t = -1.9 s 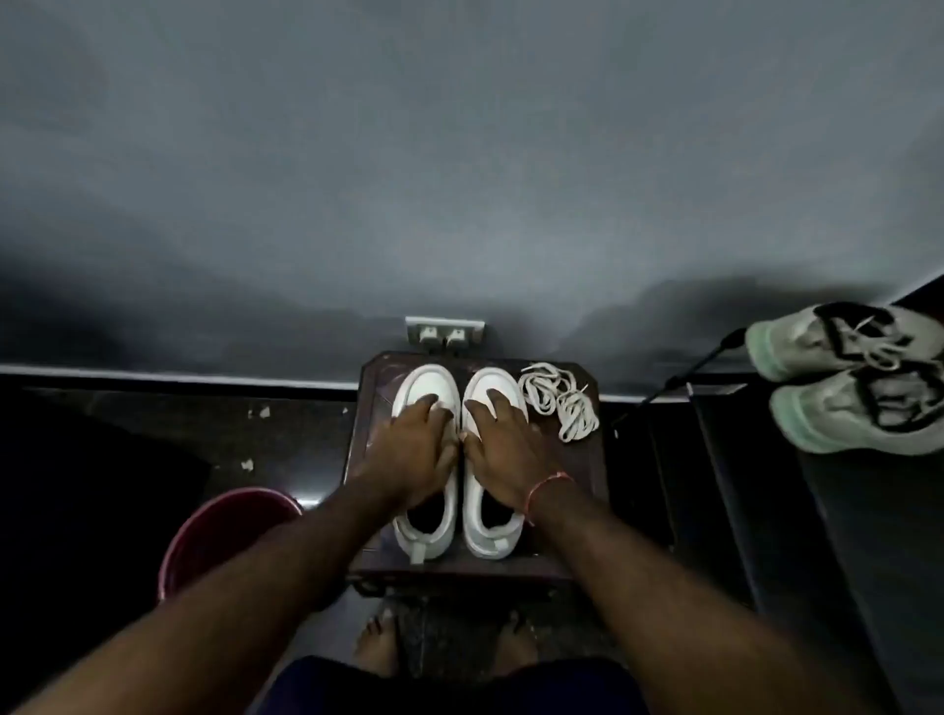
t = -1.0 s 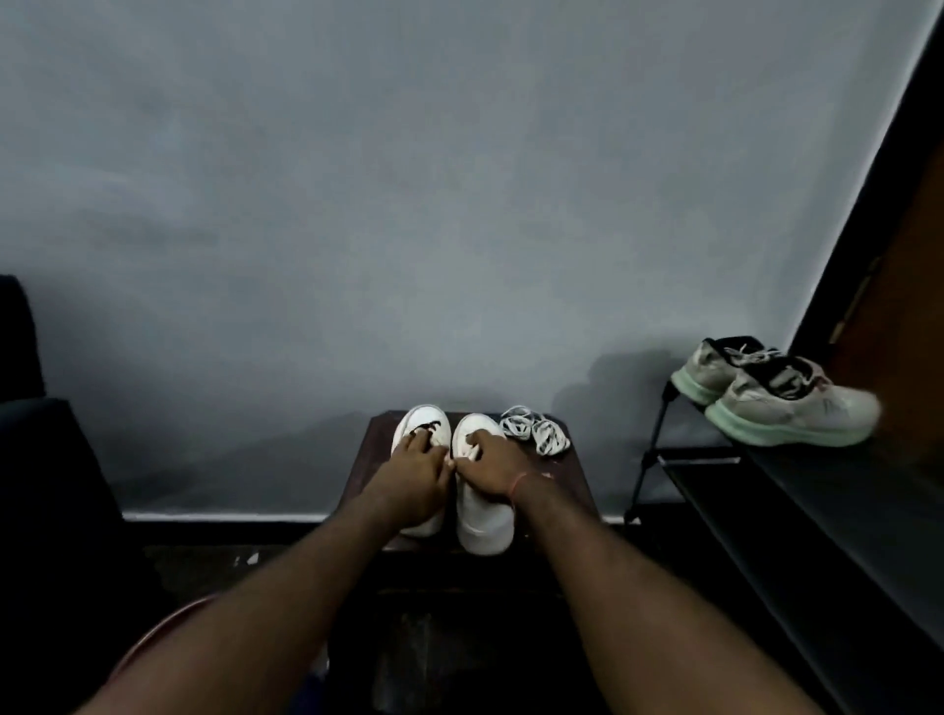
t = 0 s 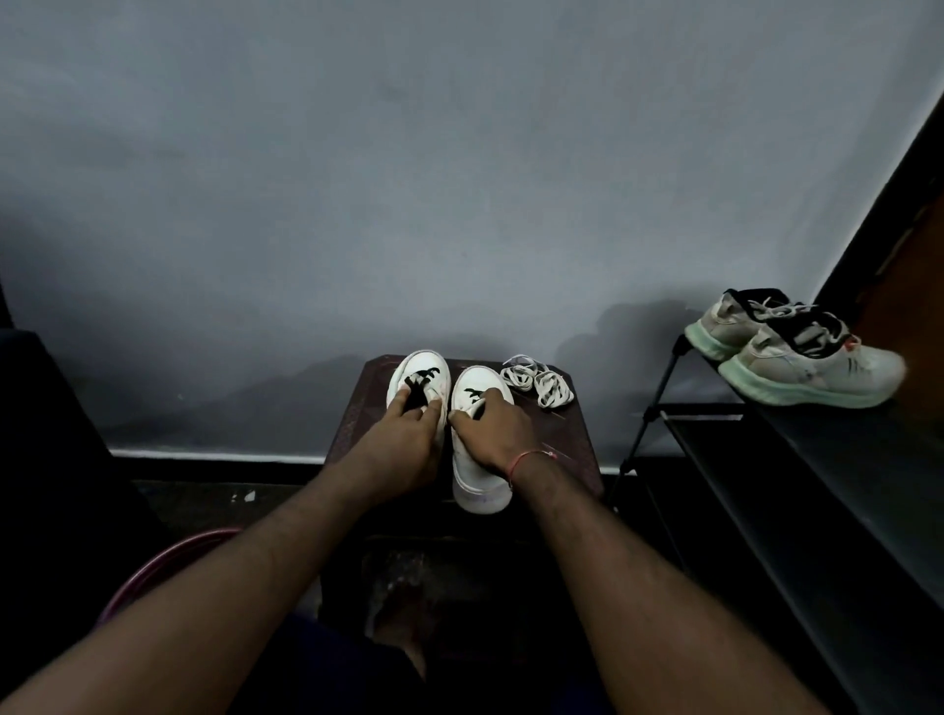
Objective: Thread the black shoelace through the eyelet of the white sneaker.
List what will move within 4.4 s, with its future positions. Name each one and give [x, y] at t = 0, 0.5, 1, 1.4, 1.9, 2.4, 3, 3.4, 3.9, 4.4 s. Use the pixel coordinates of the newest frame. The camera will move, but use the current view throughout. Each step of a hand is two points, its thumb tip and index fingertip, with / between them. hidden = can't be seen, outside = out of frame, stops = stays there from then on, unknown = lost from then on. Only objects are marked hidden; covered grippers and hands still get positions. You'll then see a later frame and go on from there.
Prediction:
white sneaker: [481, 439] [480, 442] [477, 441] [479, 453] [483, 466] stops
black shoelace: [475, 398] [475, 398] [475, 398] [480, 409] [483, 424] [521, 427] [514, 424] [467, 415] [451, 410] [476, 420]
left hand: [429, 443]/[417, 418] [441, 441]/[433, 394] [445, 432]/[439, 400] [481, 438]/[480, 409] [476, 446]/[473, 428] [475, 444]/[478, 432] [488, 425]/[485, 417] [434, 325]/[456, 345] [354, 331]/[379, 297] [484, 441]/[473, 422]
right hand: [454, 410]/[476, 413] [480, 415]/[479, 407] [472, 430]/[485, 397] [493, 442]/[492, 421] [495, 459]/[482, 420] [591, 378]/[581, 388] [496, 447]/[486, 412] [496, 448]/[487, 425] [495, 450]/[489, 427] [542, 423]/[566, 458]

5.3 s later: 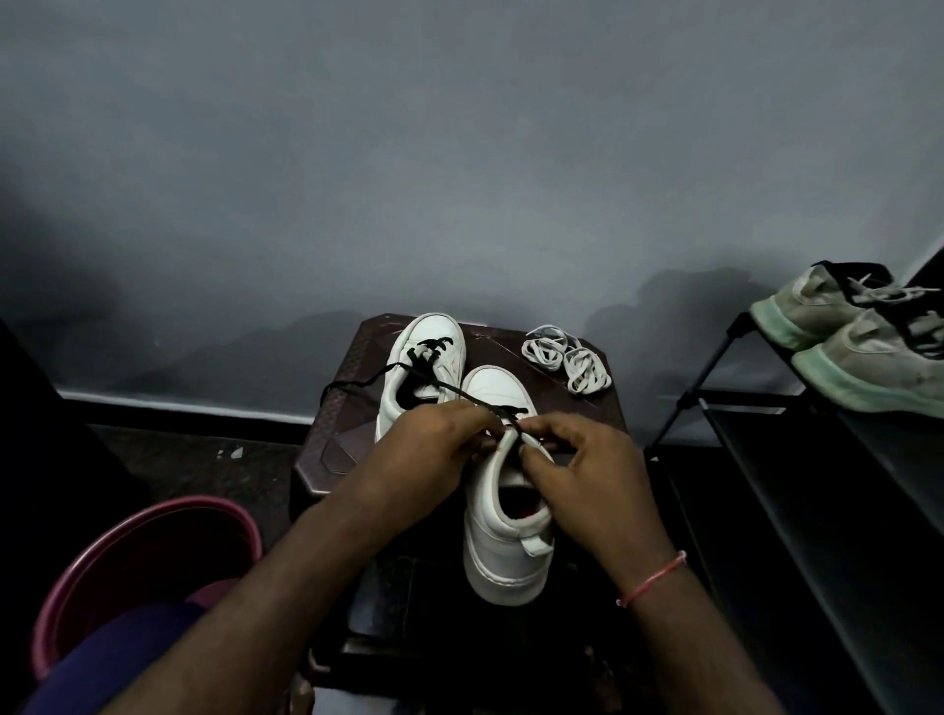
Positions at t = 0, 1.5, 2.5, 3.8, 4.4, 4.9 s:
black shoelace: [479, 402] [496, 405] [508, 423] [517, 423] [527, 418] [515, 411]
left hand: [483, 439]/[504, 433] [519, 376]/[539, 433] [497, 429]/[507, 424] [518, 453]/[523, 426] [516, 404]/[505, 403] [502, 399]/[508, 368]
right hand: [522, 448]/[511, 423] [522, 435]/[522, 419] [524, 441]/[523, 415] [525, 445]/[524, 430] [533, 437]/[531, 424] [529, 440]/[528, 422]

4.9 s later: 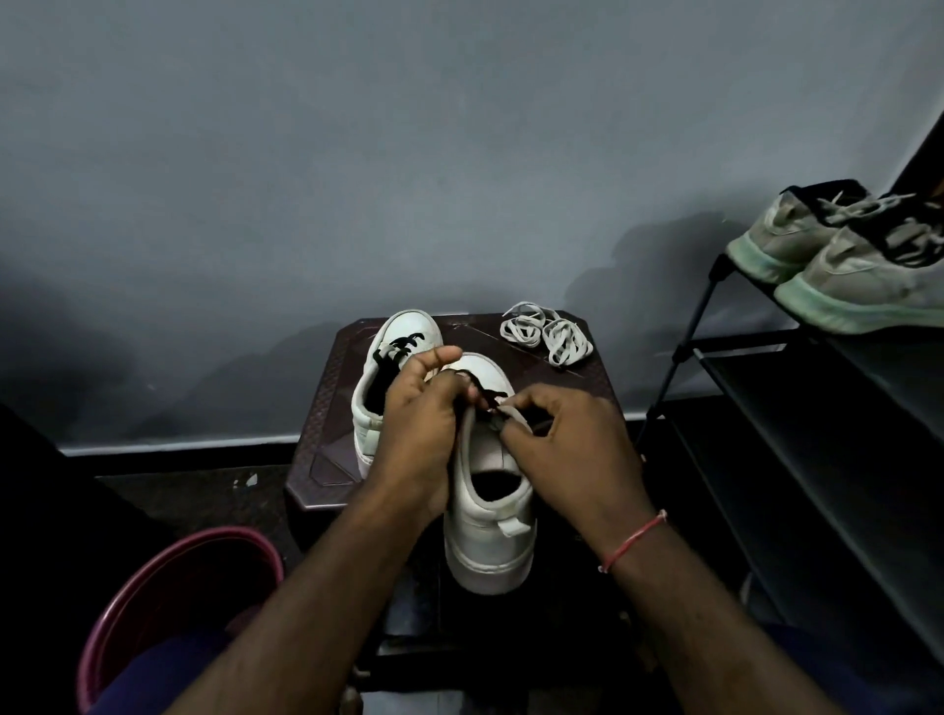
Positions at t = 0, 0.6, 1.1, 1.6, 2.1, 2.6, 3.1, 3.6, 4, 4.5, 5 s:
white sneaker: [485, 472] [502, 480] [502, 476] [500, 476] [501, 477] [499, 475] [500, 476] [502, 489] [498, 476] stops
black shoelace: [484, 395] [488, 390] [505, 424] [484, 406] [497, 419] [458, 407] [493, 424] [531, 487] [497, 428] stops
left hand: [470, 385]/[469, 353] [487, 383]/[495, 374] [515, 397]/[493, 392] [517, 417]/[476, 414] [508, 403]/[505, 390] [378, 291]/[377, 315] [509, 386]/[488, 424] [566, 395]/[589, 367] [451, 422]/[461, 421] [486, 413]/[480, 439] [485, 401]/[485, 427]
right hand: [502, 421]/[501, 404] [509, 422]/[510, 404] [503, 424]/[487, 408] [506, 427]/[488, 406] [509, 431]/[480, 403] [510, 429]/[488, 397] [512, 431]/[487, 397] [534, 401]/[513, 382] [509, 441]/[488, 408] [496, 429]/[484, 406] [493, 429]/[484, 406]

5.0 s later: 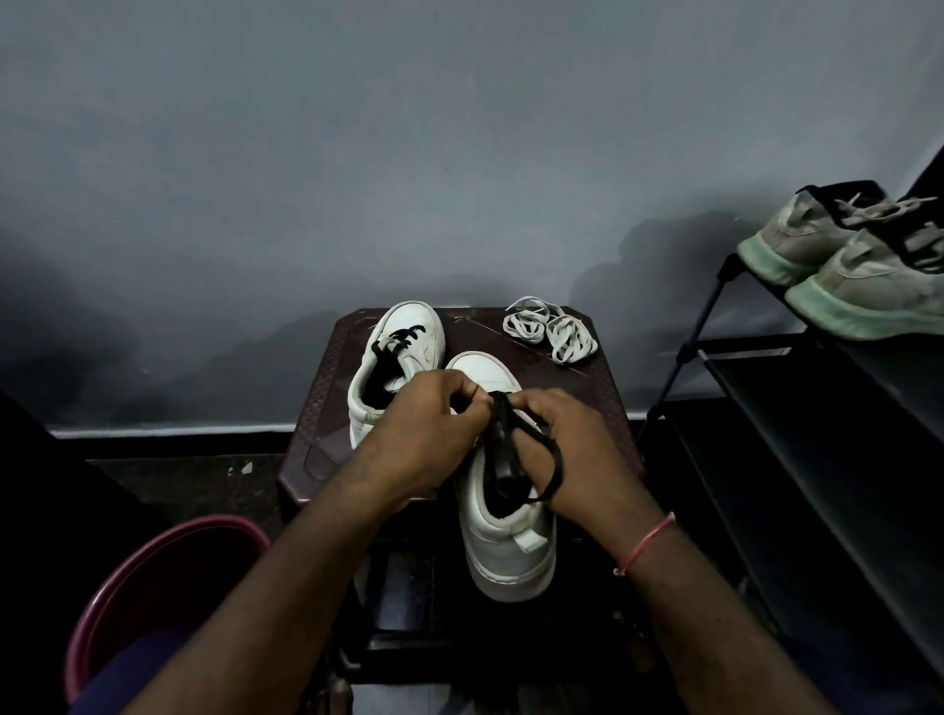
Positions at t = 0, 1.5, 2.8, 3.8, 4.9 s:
black shoelace: [504, 422] [480, 393] [498, 418] [503, 434] [485, 387]
left hand: [487, 398]/[486, 424] [461, 355]/[480, 348] [487, 407]/[505, 384] [525, 399]/[502, 387] [457, 296]/[466, 317]
right hand: [494, 426]/[486, 402] [513, 427]/[495, 401] [522, 385]/[519, 396] [517, 419]/[508, 406] [517, 424]/[503, 403]

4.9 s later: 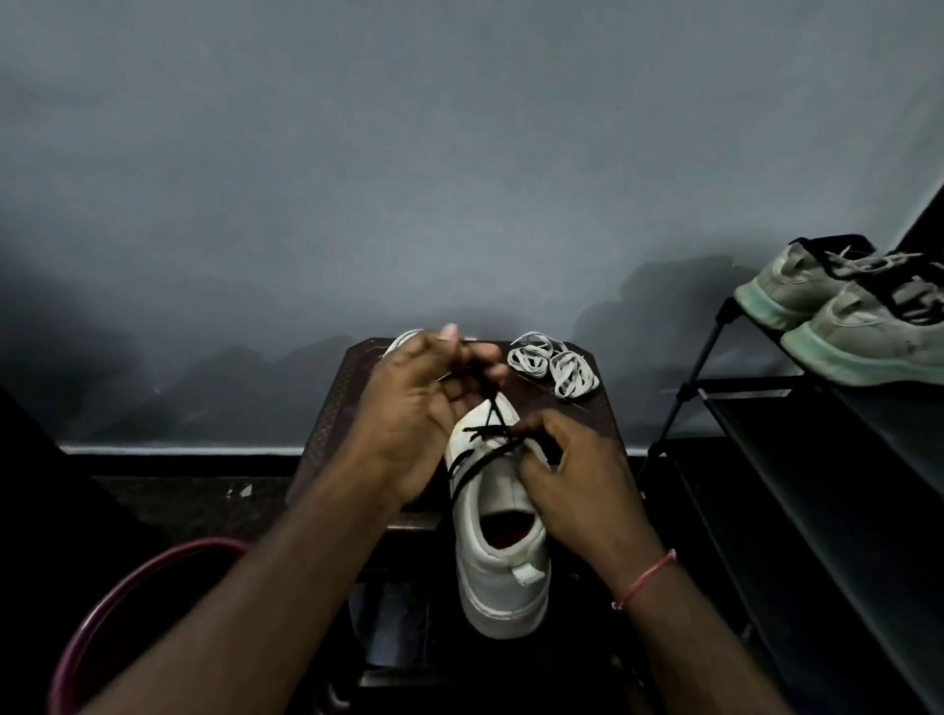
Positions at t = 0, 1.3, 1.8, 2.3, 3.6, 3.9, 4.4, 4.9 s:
black shoelace: [491, 419] [479, 409] [481, 431] [503, 437] [459, 437] [496, 436] stops
left hand: [468, 333]/[475, 352] [448, 332]/[454, 337] [472, 355]/[462, 338] [501, 436]/[505, 428] [445, 321]/[450, 356] [486, 418]/[488, 395] [487, 475]/[491, 451] [487, 468]/[498, 440]
right hand: [521, 455]/[508, 434] [522, 446]/[524, 432] [514, 448]/[531, 392] [516, 448]/[507, 433] [520, 445]/[510, 431] [515, 414]/[516, 452] [495, 444]/[505, 453] [494, 441]/[502, 447]

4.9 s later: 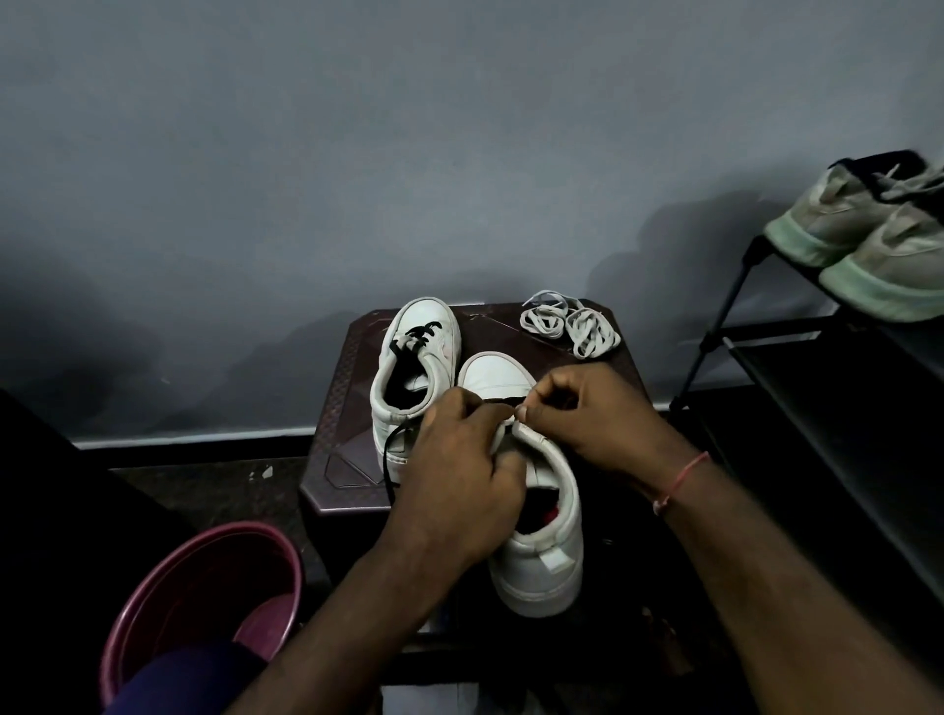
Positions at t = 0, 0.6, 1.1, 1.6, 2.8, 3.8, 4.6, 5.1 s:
black shoelace: [509, 402] [506, 399] [503, 398] [501, 387] [507, 391] [518, 377] [505, 383] [501, 386]
right hand: [513, 413]/[522, 418] [517, 407]/[529, 414] [506, 408]/[524, 414] [502, 387]/[525, 397] [525, 364]/[538, 388] [545, 327]/[550, 344] [510, 398]/[507, 386] [505, 368]/[505, 378]

